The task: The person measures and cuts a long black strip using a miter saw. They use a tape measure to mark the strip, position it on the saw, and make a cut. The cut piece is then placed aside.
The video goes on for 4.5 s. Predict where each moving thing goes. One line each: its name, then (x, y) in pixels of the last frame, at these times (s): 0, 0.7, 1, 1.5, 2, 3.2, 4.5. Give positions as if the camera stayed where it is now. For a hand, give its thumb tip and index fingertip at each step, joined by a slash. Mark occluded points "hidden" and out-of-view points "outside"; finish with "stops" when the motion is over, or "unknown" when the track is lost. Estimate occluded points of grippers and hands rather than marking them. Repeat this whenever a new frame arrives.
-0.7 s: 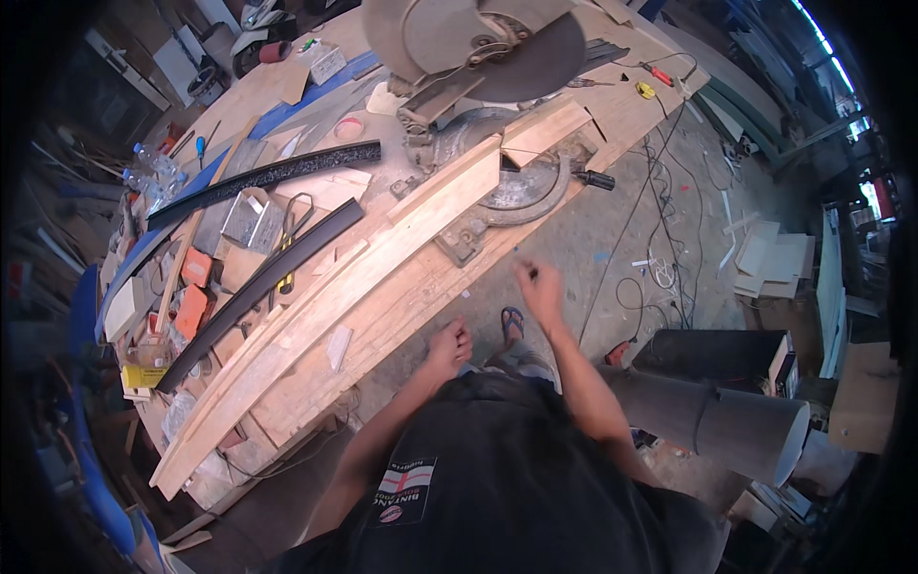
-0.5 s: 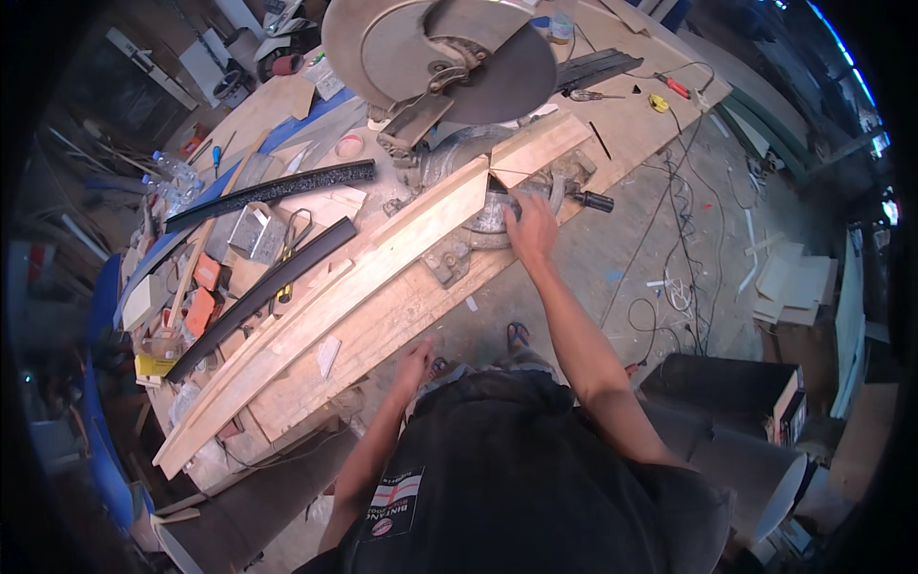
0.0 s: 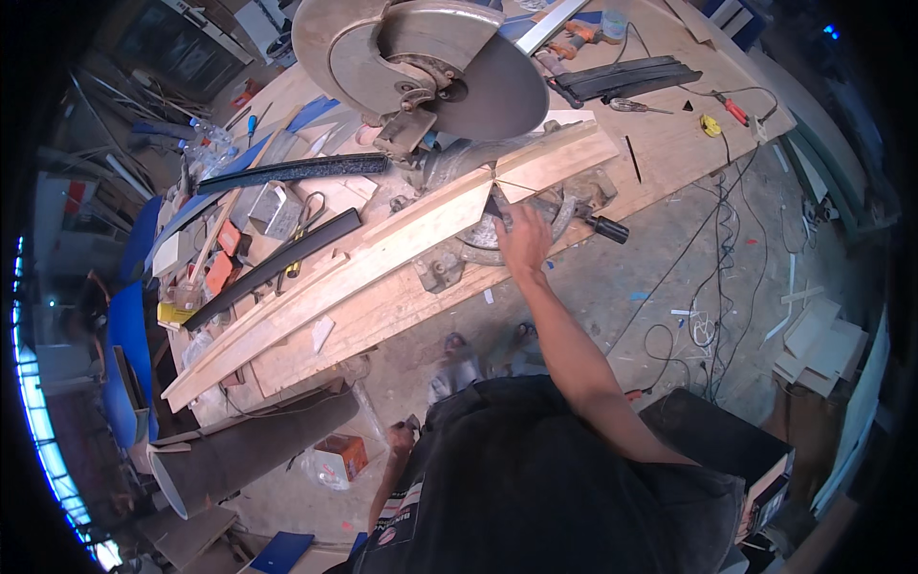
small black triangular offcut: (493, 207) (546, 290) (634, 310) (694, 152) (681, 105) (692, 130) (692, 130)
left hand: (411, 415)/(413, 429) (419, 359)/(425, 354) (434, 356)/(435, 349) (459, 361)/(444, 363) (512, 380)/(496, 388) (475, 403)/(468, 404) (332, 449)/(338, 451)
right hand: (496, 222)/(504, 208) (548, 305)/(555, 306) (624, 320)/(631, 323) (687, 163)/(690, 161) (674, 138)/(672, 111) (547, 349)/(549, 340) (334, 169)/(330, 150)

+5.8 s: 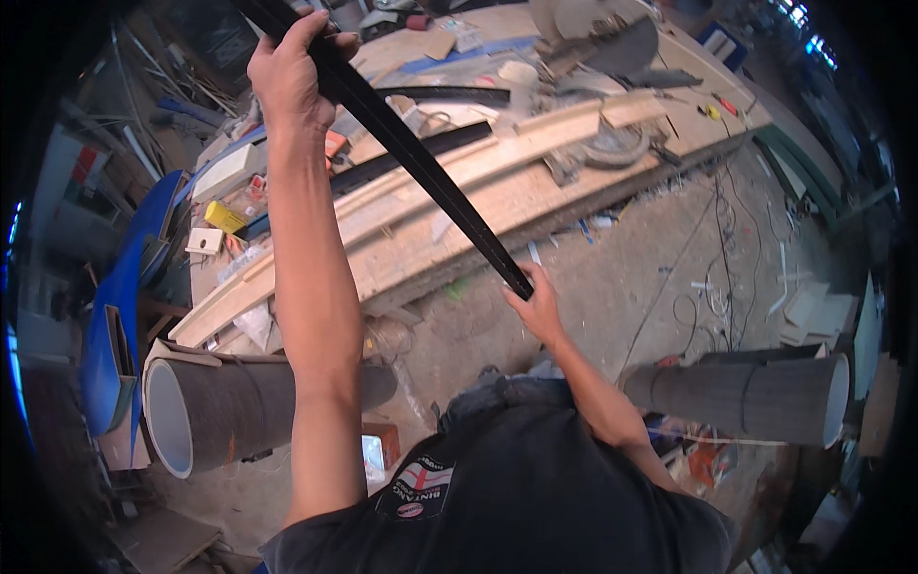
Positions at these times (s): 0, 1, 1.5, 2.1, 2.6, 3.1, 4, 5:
long black profile strip: (409, 155) (730, 295) (724, 289) (745, 280) (667, 252) (691, 164) (671, 102) (661, 103)
left hand: (313, 8)/(317, 11) (706, 297)/(681, 271) (692, 312)/(673, 284) (720, 287)/(697, 267) (527, 194)/(544, 187) (639, 166)/(637, 170) (641, 119)/(648, 130) (663, 117)/(634, 101)
right hand: (502, 299)/(516, 265) (654, 273)/(620, 237) (636, 297)/(618, 264) (583, 344)/(595, 295) (663, 292)/(666, 259) (720, 189)/(717, 168) (688, 115)/(677, 99) (684, 113)/(672, 97)

